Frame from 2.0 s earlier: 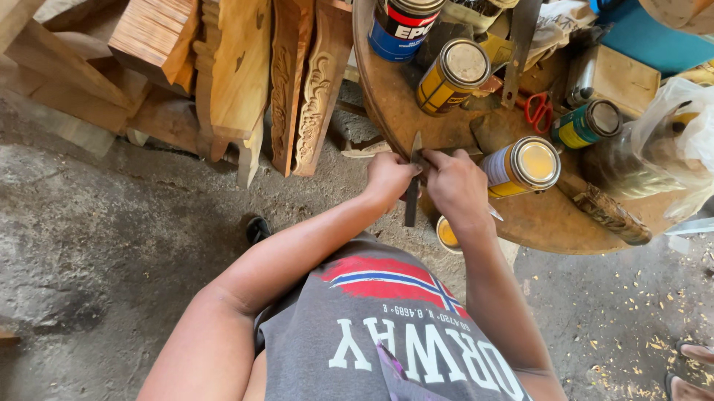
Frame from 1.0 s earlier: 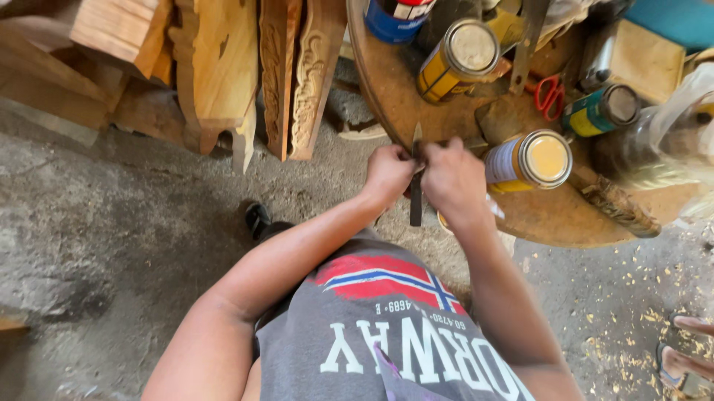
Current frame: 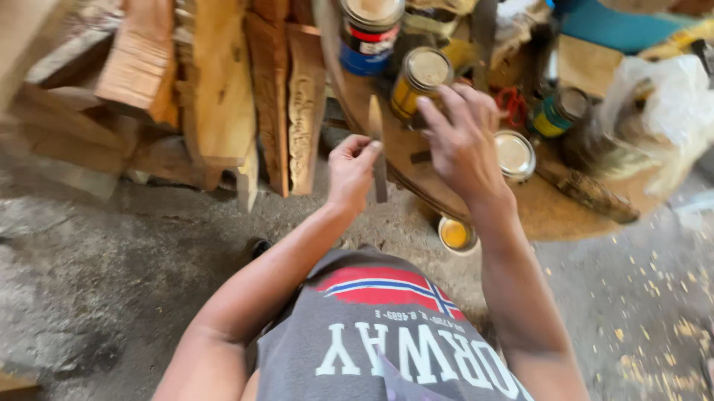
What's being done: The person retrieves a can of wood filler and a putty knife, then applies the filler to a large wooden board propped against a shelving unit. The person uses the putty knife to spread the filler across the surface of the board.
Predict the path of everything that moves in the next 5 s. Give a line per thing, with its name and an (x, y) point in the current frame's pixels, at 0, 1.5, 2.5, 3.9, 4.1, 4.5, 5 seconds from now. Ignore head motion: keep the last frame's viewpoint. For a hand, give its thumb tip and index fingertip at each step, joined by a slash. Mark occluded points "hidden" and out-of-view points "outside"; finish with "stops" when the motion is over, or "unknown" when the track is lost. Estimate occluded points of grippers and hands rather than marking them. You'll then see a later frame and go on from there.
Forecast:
yellow wood filler can with pale label: (508, 157) (376, 228) outside outside outside outside outside
pointed metal putty knife: (378, 148) (388, 188) outside outside outside outside outside
left hand: (378, 142)/(379, 145) (138, 339)/(155, 329) outside outside outside outside outside
right hand: (430, 135)/(424, 101) (366, 223)/(379, 186) outside outside outside outside outside

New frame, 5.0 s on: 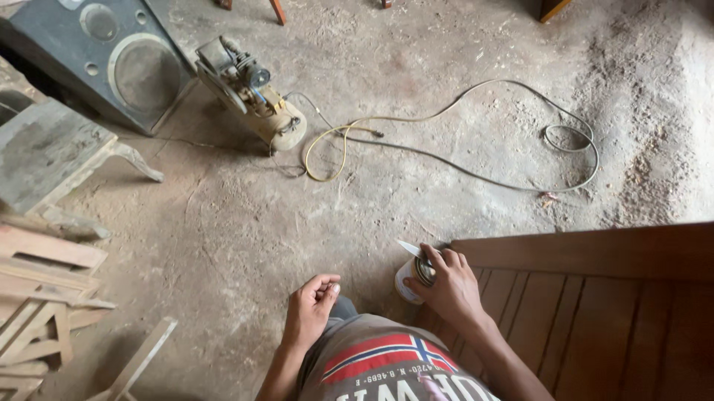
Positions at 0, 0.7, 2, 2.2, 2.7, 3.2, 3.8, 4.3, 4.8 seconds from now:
yellow wood filler can with pale label: (416, 277) (424, 141) (559, 23) outside outside outside outside outside outside
pointed metal putty knife: (419, 253) (439, 126) (576, 15) outside outside outside outside outside outside
left hand: (335, 287)/(337, 280) (340, 114)/(343, 109) outside outside outside outside outside outside outside
right hand: (409, 282)/(425, 245) (419, 143)/(447, 123) (557, 23)/(583, 14) outside outside outside outside outside outside

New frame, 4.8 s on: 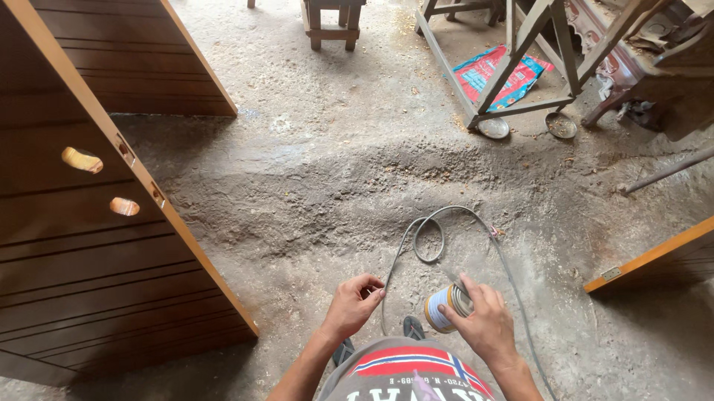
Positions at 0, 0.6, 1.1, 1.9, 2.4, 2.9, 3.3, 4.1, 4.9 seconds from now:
yellow wood filler can with pale label: (447, 307) (449, 312) (545, 395) outside outside outside outside outside outside
pointed metal putty knife: (459, 284) (466, 295) (562, 377) outside outside outside outside outside hidden
left hand: (384, 292)/(382, 286) (413, 309)/(413, 309) (485, 352)/(481, 347) outside outside outside outside outside outside
right hand: (442, 310)/(463, 276) (448, 322)/(476, 291) (528, 395)/(573, 377) outside outside outside outside outside outside

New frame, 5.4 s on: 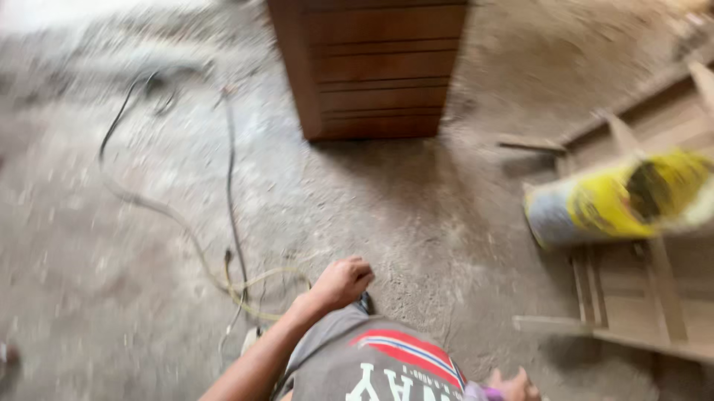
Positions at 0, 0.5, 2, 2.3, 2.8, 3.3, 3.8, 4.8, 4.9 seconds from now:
left hand: (372, 277)/(370, 277) (247, 182)/(253, 177) outside outside outside outside outside outside outside
right hand: (495, 345)/(525, 340) (380, 211)/(389, 206) outside outside outside outside outside outside outside

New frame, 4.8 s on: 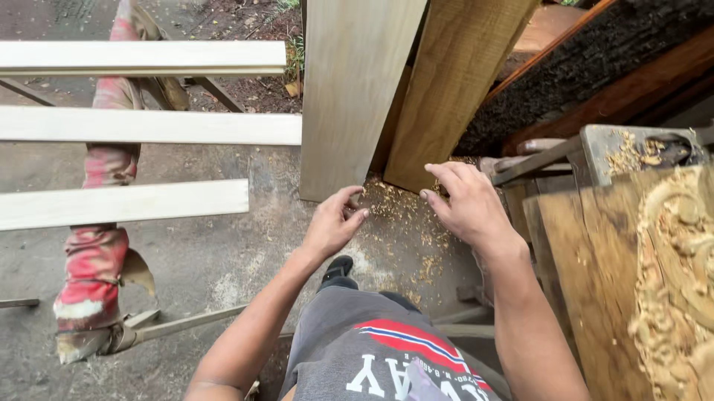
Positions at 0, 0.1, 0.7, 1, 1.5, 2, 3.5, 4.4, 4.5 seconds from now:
long pale wooden board: (353, 89) (353, 89) (353, 89) outside outside outside outside outside outside
left hand: (365, 213)/(359, 188) (362, 183)/(354, 159) (344, 16)/outside outside outside (384, 0)/outside outside outside outside
right hand: (427, 195)/(431, 166) (424, 163)/(429, 135) outside outside outside (475, 89)/(504, 90) outside unknown

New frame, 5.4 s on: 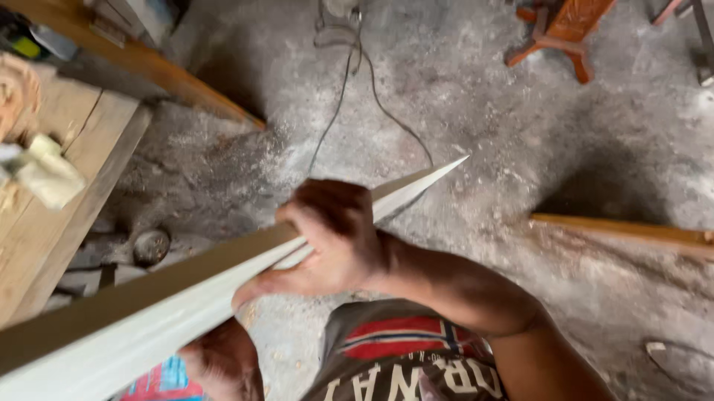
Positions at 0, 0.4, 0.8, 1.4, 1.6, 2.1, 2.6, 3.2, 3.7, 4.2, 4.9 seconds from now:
long pale wooden board: (178, 306) (263, 194) (265, 70) outside outside outside outside outside outside outside outside
left hand: (181, 350)/(184, 300) (278, 225)/(259, 205) (287, 86)/(262, 92) outside outside outside outside outside outside outside outside
right hand: (237, 301)/(279, 235) (336, 130)/(352, 83) (310, 10)/outside outside outside outside outside outside outside outside outside

